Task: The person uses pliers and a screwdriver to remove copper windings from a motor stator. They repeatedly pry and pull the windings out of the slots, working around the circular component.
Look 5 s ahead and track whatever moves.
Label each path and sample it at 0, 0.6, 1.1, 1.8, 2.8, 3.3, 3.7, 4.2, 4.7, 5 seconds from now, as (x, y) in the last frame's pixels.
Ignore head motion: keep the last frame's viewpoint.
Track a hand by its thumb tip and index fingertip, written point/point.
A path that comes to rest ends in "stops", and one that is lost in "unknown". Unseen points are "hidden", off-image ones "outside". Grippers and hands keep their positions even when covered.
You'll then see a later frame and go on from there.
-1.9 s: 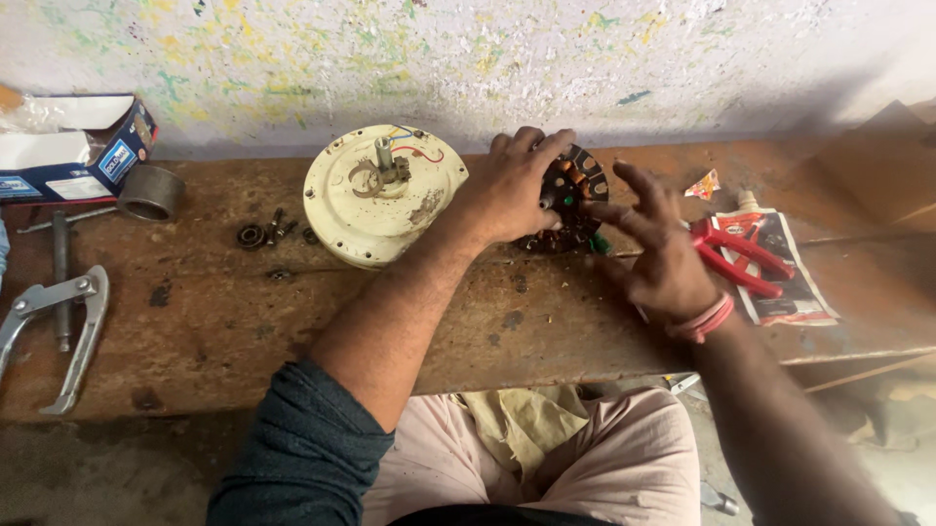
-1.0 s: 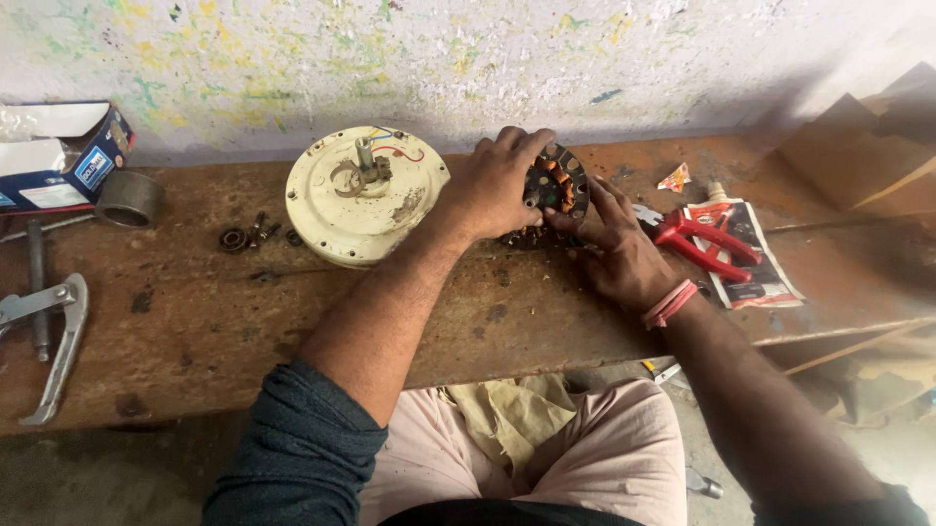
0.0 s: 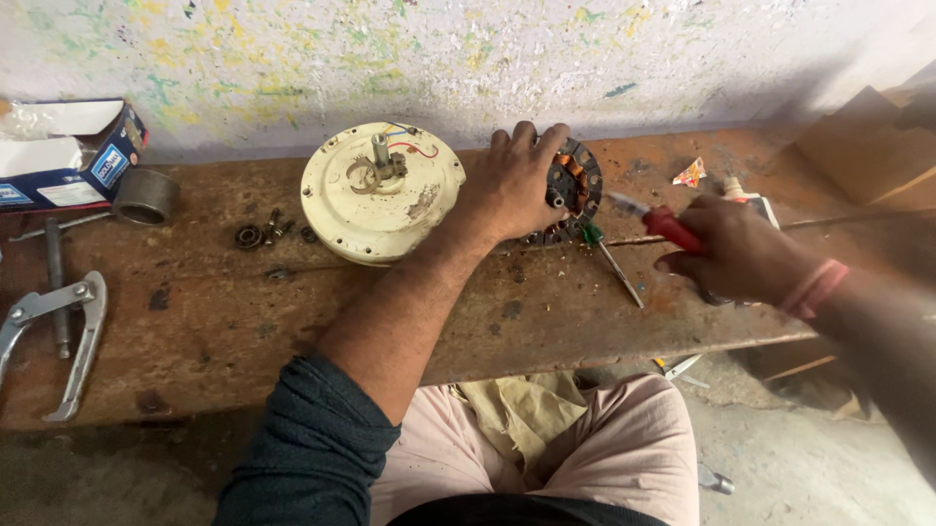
red-handled pliers: (671, 228) (643, 223) stops
right hand: (659, 261)/(678, 241) (631, 252)/(644, 248) (637, 257)/(640, 237) (655, 251)/(654, 228) (631, 252)/(637, 232) (651, 257)/(655, 237) (644, 254)/(657, 227) (629, 246)/(627, 228) (642, 259)/(652, 238) (654, 251)/(653, 235)

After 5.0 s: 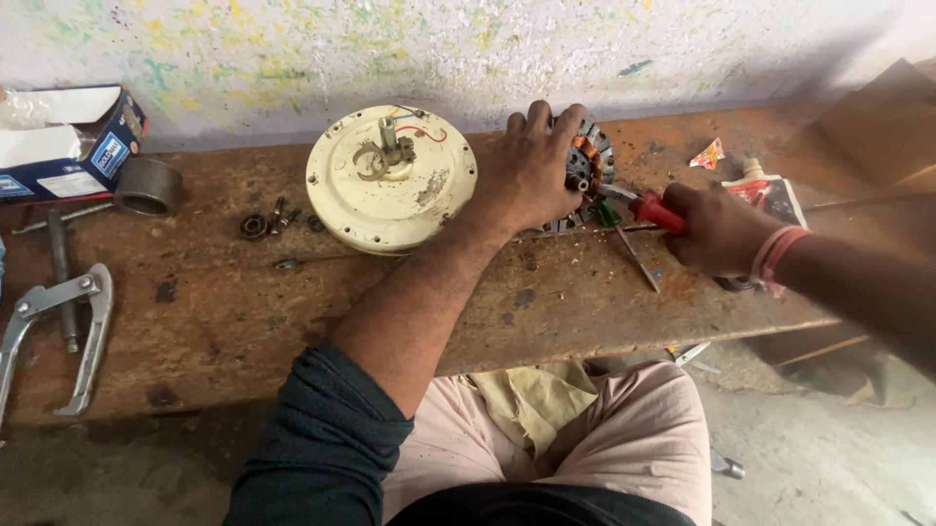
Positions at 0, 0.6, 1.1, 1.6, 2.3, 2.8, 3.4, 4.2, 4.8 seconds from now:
red-handled pliers: (655, 212) (660, 212) (652, 211) (668, 217) (663, 219) (660, 215) (661, 214) (757, 170) (757, 170)
green-handled screwdriver: (619, 231) (619, 231) (619, 231) (619, 231) (619, 231) (619, 231) (619, 231) (619, 231) (700, 74)
left hand: (573, 201)/(579, 110) (575, 203)/(577, 109) (577, 204)/(575, 110) (572, 200)/(576, 112) (576, 200)/(579, 117) (571, 198)/(577, 112) (568, 196)/(579, 114) (550, 202)/(545, 103) (571, 199)/(533, 118)
right hand: (669, 237)/(668, 221) (654, 243)/(660, 232) (638, 233)/(646, 224) (648, 241)/(652, 218) (648, 249)/(648, 224) (646, 240)/(664, 212) (642, 227)/(663, 202) (649, 222)/(657, 195) (727, 68)/outside

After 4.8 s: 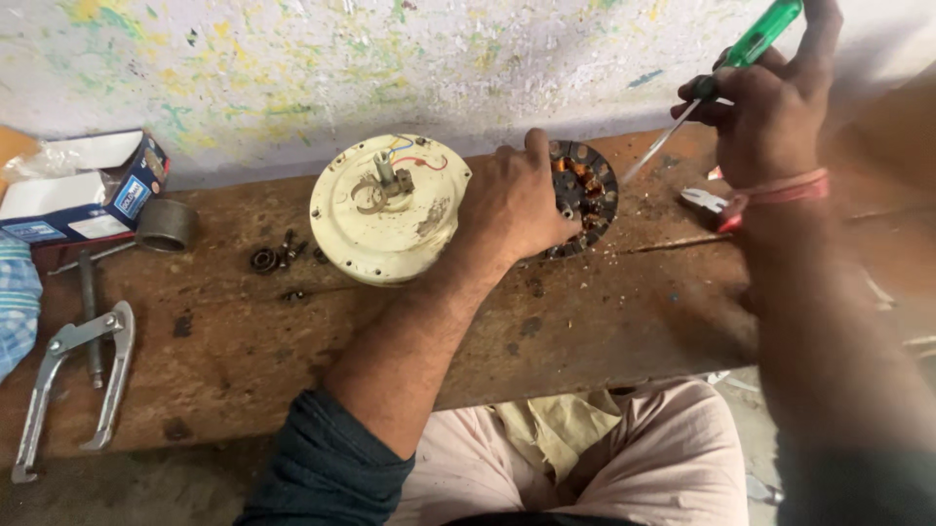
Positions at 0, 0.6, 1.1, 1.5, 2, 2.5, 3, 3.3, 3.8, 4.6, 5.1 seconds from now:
black motor stator with copper windings: (569, 197) (572, 196) (572, 196) (575, 198) (574, 197) (573, 198) (574, 196) (572, 195) (577, 194) (567, 194) (571, 175)
green-handled screwdriver: (709, 88) (703, 103) (685, 115) (665, 133) (687, 126) (681, 136) (724, 121) (678, 132) (797, 114) (646, 250) (646, 250)
left hand: (574, 224)/(531, 142) (577, 225)/(544, 141) (576, 225)/(548, 139) (577, 227)/(550, 136) (576, 227)/(550, 136) (577, 227)/(551, 132) (579, 229)/(549, 137) (576, 228)/(551, 133) (579, 224)/(549, 138) (571, 176)/(549, 114) (575, 159)/(548, 146)
right hand: (737, 83)/outside (718, 91)/(793, 24) (698, 104)/(757, 35) (684, 114)/(723, 55) (708, 108)/(748, 49) (698, 117)/(752, 63) (759, 98)/(814, 39) (707, 112)/(753, 58) (795, 71)/(837, 23) (606, 188)/(606, 191) (607, 164)/(604, 155)

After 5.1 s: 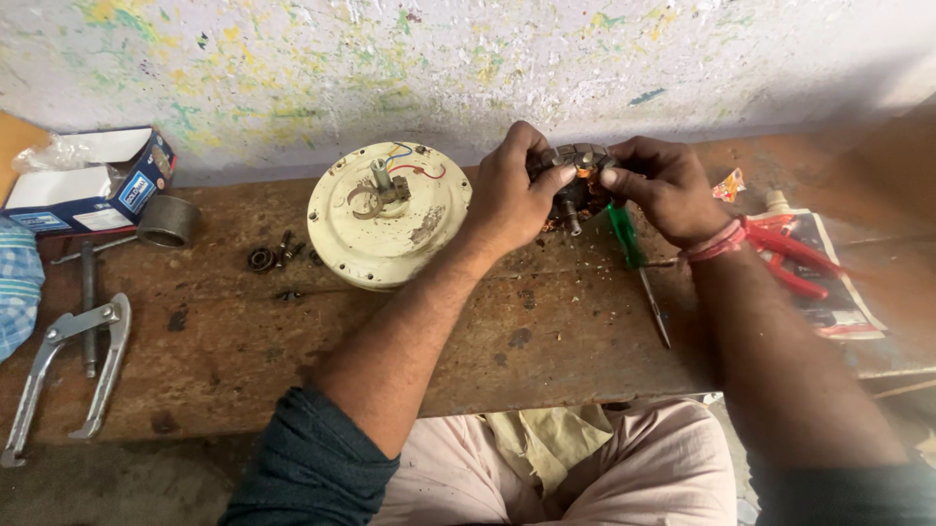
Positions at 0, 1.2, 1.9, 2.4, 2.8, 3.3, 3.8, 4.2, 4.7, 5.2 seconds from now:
left hand: (571, 171)/(545, 157) (570, 167)/(554, 161) (570, 166)/(558, 165) (560, 161)/(552, 160) (564, 159)/(552, 159) (571, 159)/(556, 163) (563, 154)/(552, 157) (561, 162)/(555, 156) (581, 180)/(545, 115) (574, 182)/(558, 121)
right hand: (604, 176)/(602, 168) (606, 179)/(603, 135) (603, 171)/(600, 138) (602, 160)/(590, 162) (600, 159)/(590, 156) (610, 160)/(596, 144) (591, 178)/(589, 144) (601, 176)/(605, 140) (581, 196)/(599, 150) (578, 202)/(597, 154)

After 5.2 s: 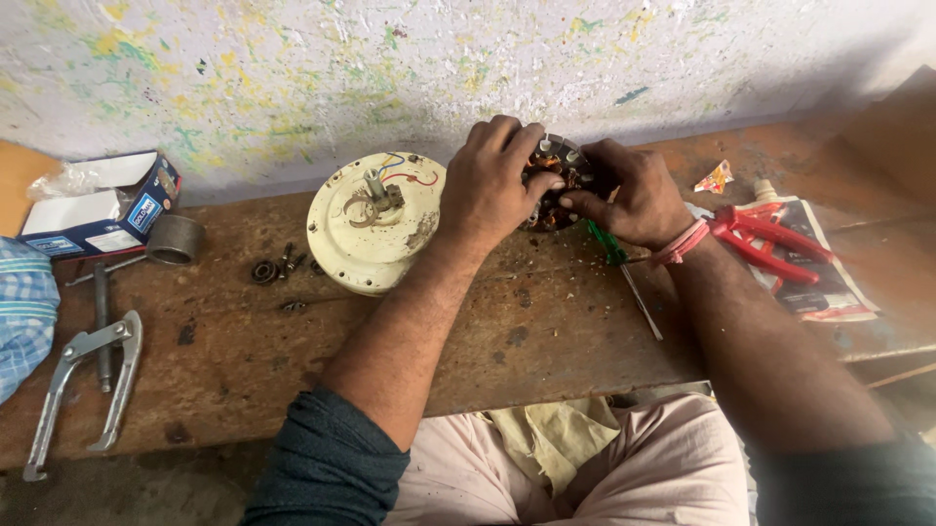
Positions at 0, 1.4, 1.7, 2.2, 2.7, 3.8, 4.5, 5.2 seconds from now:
green-handled screwdriver: (619, 259) (619, 259) (619, 259) (619, 259) (619, 259) (619, 259) (626, 259) (679, 131)
left hand: (561, 185)/(541, 128) (555, 175)/(538, 138) (554, 172)/(541, 128) (568, 172)/(548, 126) (557, 167)/(542, 126) (530, 155)/(548, 128) (526, 150)/(539, 133) (549, 146)/(545, 137)
right hand: (564, 204)/(580, 157) (572, 196)/(581, 161) (566, 198)/(577, 164) (568, 197)/(582, 162) (566, 196)/(579, 164) (564, 186)/(576, 166) (609, 235)/(614, 204) (737, 99)/(765, 79)

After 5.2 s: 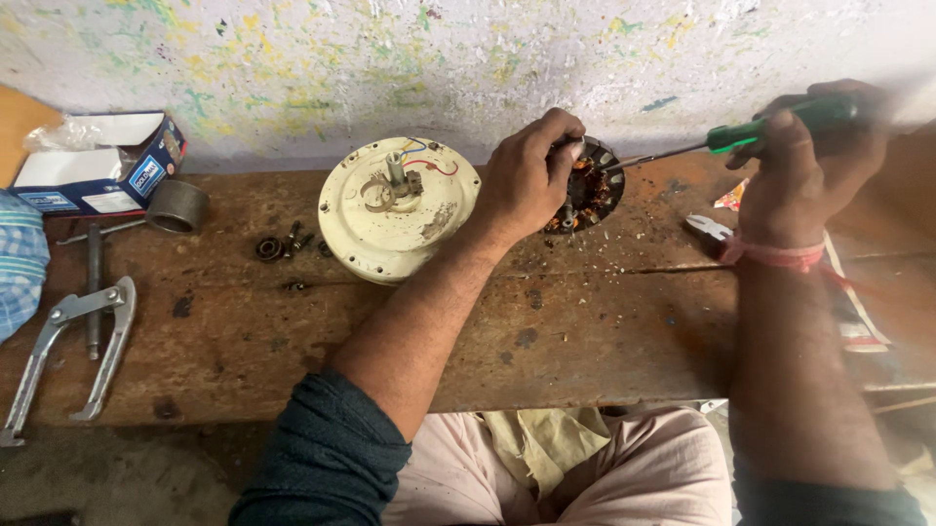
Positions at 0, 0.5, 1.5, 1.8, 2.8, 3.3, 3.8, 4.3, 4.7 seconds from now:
green-handled screwdriver: (722, 140) (677, 154) (659, 173) (660, 161) (645, 246) (654, 266) stops
left hand: (580, 144)/(577, 134) (587, 150)/(588, 142) (573, 147)/(571, 134) (573, 144)/(572, 129) (581, 157)/(572, 131) (585, 161)/(577, 131) (592, 162)/(586, 134) (578, 163)/(577, 115) (584, 175)/(575, 119)
right hand: (786, 112)/(816, 94) (728, 120)/(758, 109) (718, 128)/(744, 107) (713, 125)/(740, 128) (624, 208)/(647, 191) (618, 166)/(620, 155) (606, 173)/(612, 150) (607, 195)/(610, 142) (604, 196)/(608, 147)

